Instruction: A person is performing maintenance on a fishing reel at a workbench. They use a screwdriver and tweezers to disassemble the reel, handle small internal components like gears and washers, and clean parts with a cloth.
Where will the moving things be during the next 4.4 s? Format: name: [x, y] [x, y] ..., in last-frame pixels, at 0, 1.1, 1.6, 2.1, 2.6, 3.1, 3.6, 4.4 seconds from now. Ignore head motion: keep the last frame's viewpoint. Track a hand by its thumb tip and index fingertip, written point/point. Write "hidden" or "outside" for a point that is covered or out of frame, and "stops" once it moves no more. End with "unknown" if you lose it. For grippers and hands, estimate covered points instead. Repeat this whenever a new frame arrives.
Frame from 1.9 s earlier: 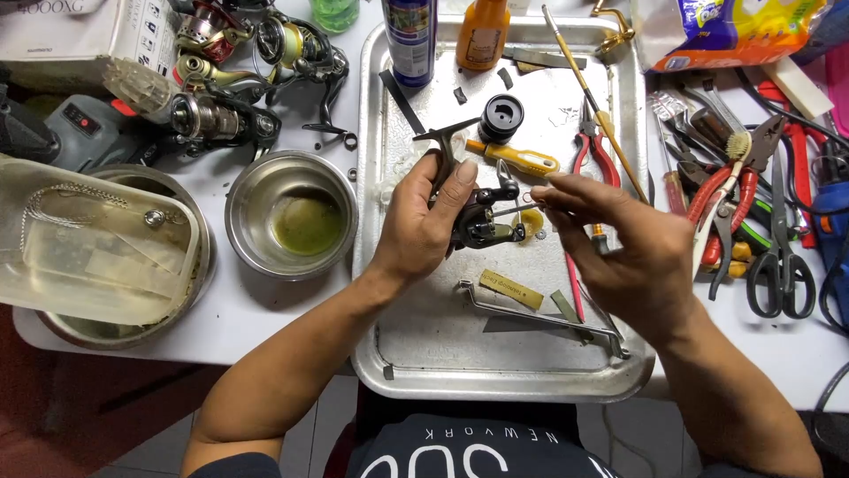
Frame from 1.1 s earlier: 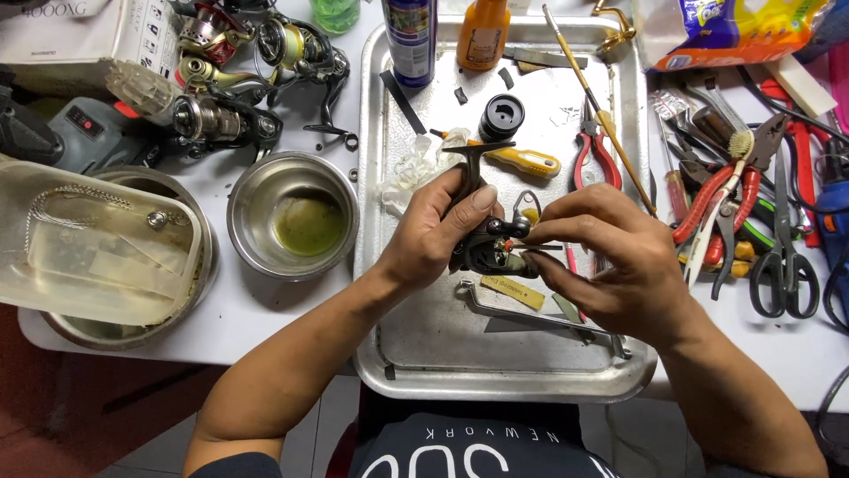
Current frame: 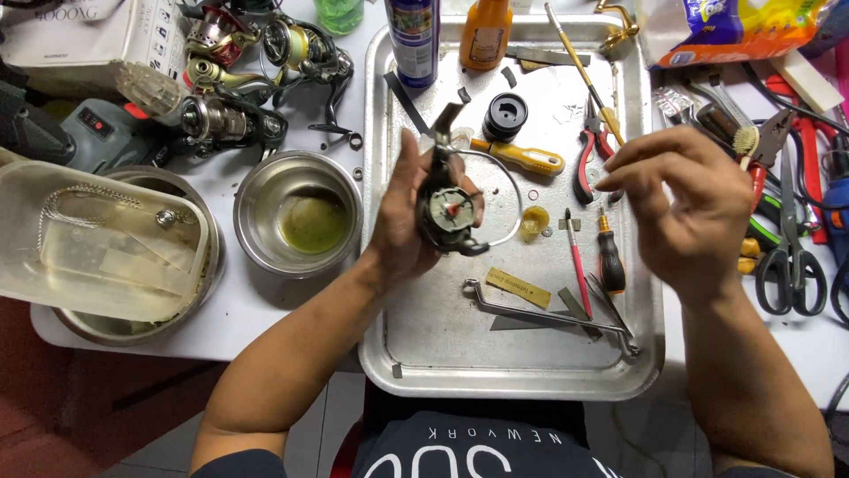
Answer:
black spinning fishing reel body: [448, 210] [376, 178] [357, 175] [357, 176] [371, 185] [365, 189] [334, 178] [347, 179]
crumpled white tissue: [396, 182] [396, 182] [465, 109] [549, 106] stops
left hand: [408, 141]/[457, 190] [302, 119]/[381, 153] [275, 119]/[360, 150] [276, 119]/[362, 148] [291, 126]/[372, 154] [284, 125]/[364, 154] [247, 119]/[336, 148] [266, 120]/[350, 144]
right hand: [633, 170]/[606, 189] [482, 241]/[465, 192] [514, 88]/[519, 80] [558, 140]/[600, 109] [474, 212]/[449, 200] [448, 223]/[442, 205] [506, 179]/[484, 155] [594, 121]/[591, 112]

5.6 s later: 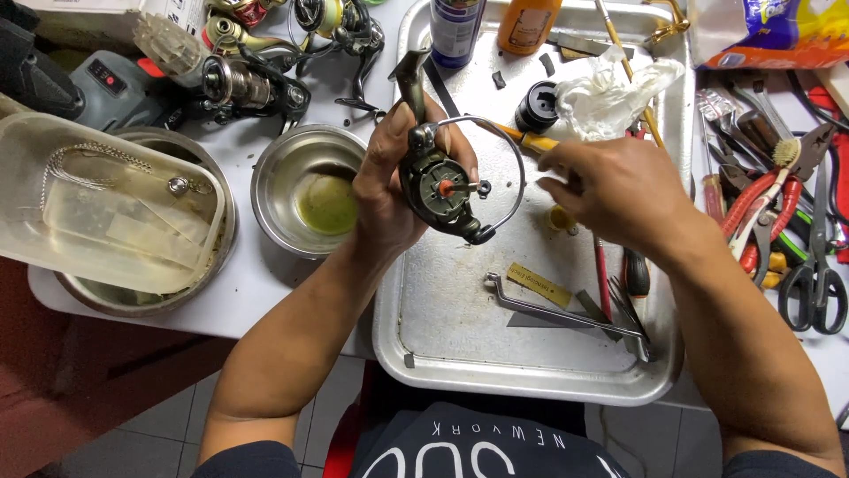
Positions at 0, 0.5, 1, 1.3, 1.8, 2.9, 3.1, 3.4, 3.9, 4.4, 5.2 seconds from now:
black spinning fishing reel body: [439, 186] [442, 183] [418, 165] [416, 160] [423, 167] [470, 199] [474, 204] [478, 210] [480, 218] [487, 234] [493, 231]
small black retainer ring: [484, 189] hidden hidden hidden hidden [524, 206] [509, 209] hidden hidden hidden hidden
left hand: [401, 122]/[441, 135] [404, 108]/[441, 132] [366, 94]/[417, 120] [362, 88]/[420, 125] [370, 93]/[422, 125] [440, 119]/[471, 158] [450, 119]/[479, 160] [463, 129]/[497, 170] [471, 132]/[502, 179] [480, 149]/[521, 187] [500, 238]/[525, 178]
right hand: [544, 183]/[539, 167] [499, 189]/[495, 174] [522, 133]/[517, 121] [495, 189]/[479, 163] [486, 204]/[486, 178] [519, 220]/[534, 187] [506, 223]/[522, 191] [495, 232]/[506, 202] [509, 234]/[504, 221] [524, 254]/[519, 216] [522, 245]/[517, 233]

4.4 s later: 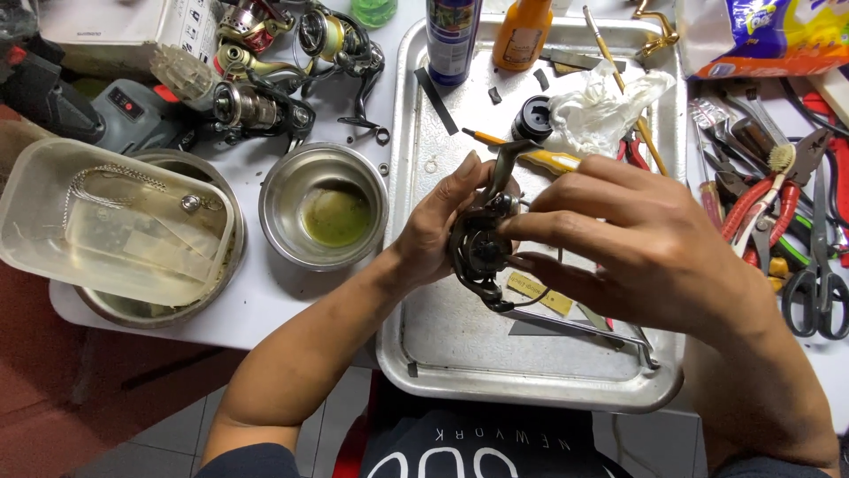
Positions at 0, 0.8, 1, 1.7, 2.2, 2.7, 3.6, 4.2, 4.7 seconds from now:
left hand: [473, 162]/[514, 197] [490, 247]/[516, 189] [501, 250]/[522, 194] [466, 241]/[488, 176] [467, 234]/[486, 168] [480, 226]/[492, 168] [472, 209]/[489, 126] [469, 235]/[488, 169] [465, 238]/[482, 169]
right hand: [515, 261]/[509, 225] [512, 252]/[508, 242] [512, 263]/[511, 248] [514, 244]/[543, 193] [493, 254]/[489, 210] [505, 237]/[516, 227] [504, 238]/[472, 176] [504, 254]/[514, 234] [501, 280]/[507, 222]

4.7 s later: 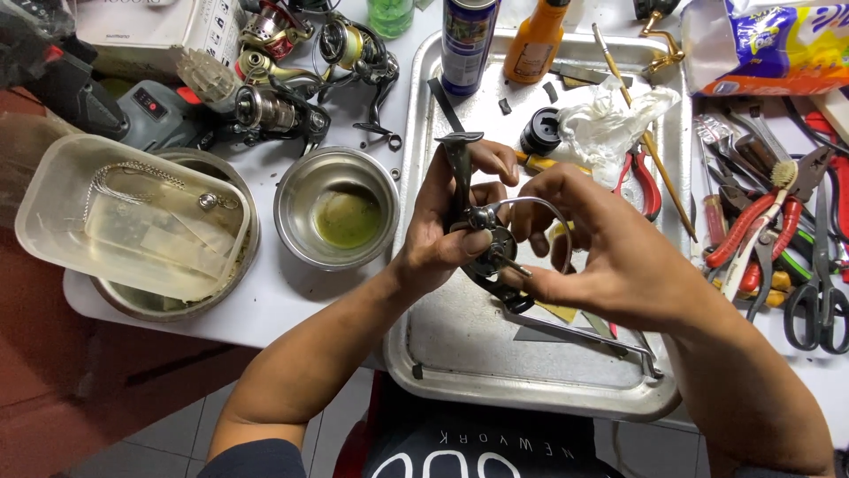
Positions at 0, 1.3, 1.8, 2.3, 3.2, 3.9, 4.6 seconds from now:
black spinning fishing reel body: [488, 246] [513, 241] [515, 243] [515, 248] [442, 180] [434, 192] [445, 222]
left hand: [481, 238]/[497, 174] [495, 250]/[529, 196] [509, 257]/[531, 191] [508, 266]/[529, 200] [411, 145]/[435, 125] [413, 130]/[432, 131] [439, 161]/[457, 153]
right hand: [512, 281]/[518, 227] [538, 272]/[544, 221] [539, 269]/[539, 245] [533, 268]/[533, 254] [500, 245]/[497, 232] [489, 233]/[486, 230] [503, 226]/[512, 217]

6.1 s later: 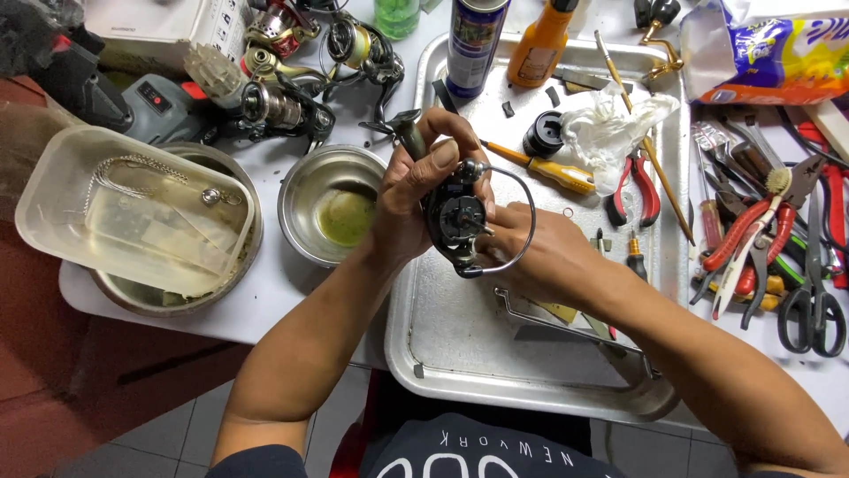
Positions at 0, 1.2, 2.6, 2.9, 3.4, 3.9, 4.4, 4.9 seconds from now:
black spinning fishing reel body: [458, 212] [509, 274] [509, 245] [507, 248] [514, 274] [513, 251] [519, 270] [493, 239]
left hand: [450, 147]/[471, 140] [552, 241]/[544, 253] [528, 180]/[546, 187] [528, 183]/[545, 188] [549, 223]/[559, 232] [537, 197]/[557, 210] [548, 221]/[560, 210] [509, 179]/[510, 185]
right hand: [482, 259]/[485, 253] [569, 236]/[573, 217] [533, 255]/[542, 245] [546, 251]/[554, 240] [564, 223]/[576, 204] [607, 197]/[621, 186] [565, 209]/[579, 201] [709, 165]/[707, 156]

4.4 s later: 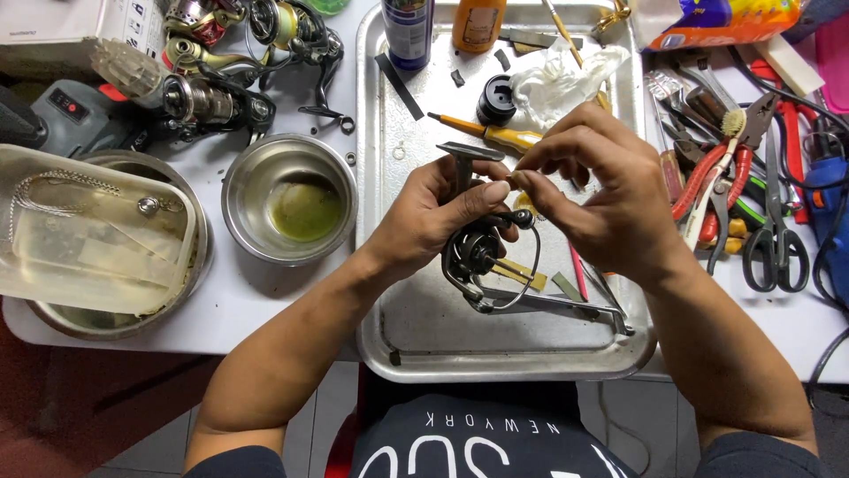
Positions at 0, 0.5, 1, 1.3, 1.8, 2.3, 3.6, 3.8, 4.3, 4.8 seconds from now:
black spinning fishing reel body: [475, 246] [439, 216] [416, 196] [418, 201] [421, 206] [418, 207] [390, 211] [405, 213] [416, 216] [421, 220]
left hand: [498, 191]/[510, 178] [446, 150]/[451, 156] [417, 123]/[419, 139] [421, 129]/[422, 138] [425, 134]/[425, 141] [423, 136]/[423, 146] [390, 132]/[392, 140] [409, 137]/[411, 152] [421, 144]/[421, 155] [427, 149]/[427, 160]
right hand: [515, 176]/[528, 166] [654, 113]/[653, 104] [641, 122]/[656, 115] [611, 129]/[628, 131] [558, 111]/[553, 58] [579, 100]/[576, 33] [557, 176]/[568, 160] [616, 222]/[626, 208] [592, 231]/[634, 236] [568, 239]/[599, 244]

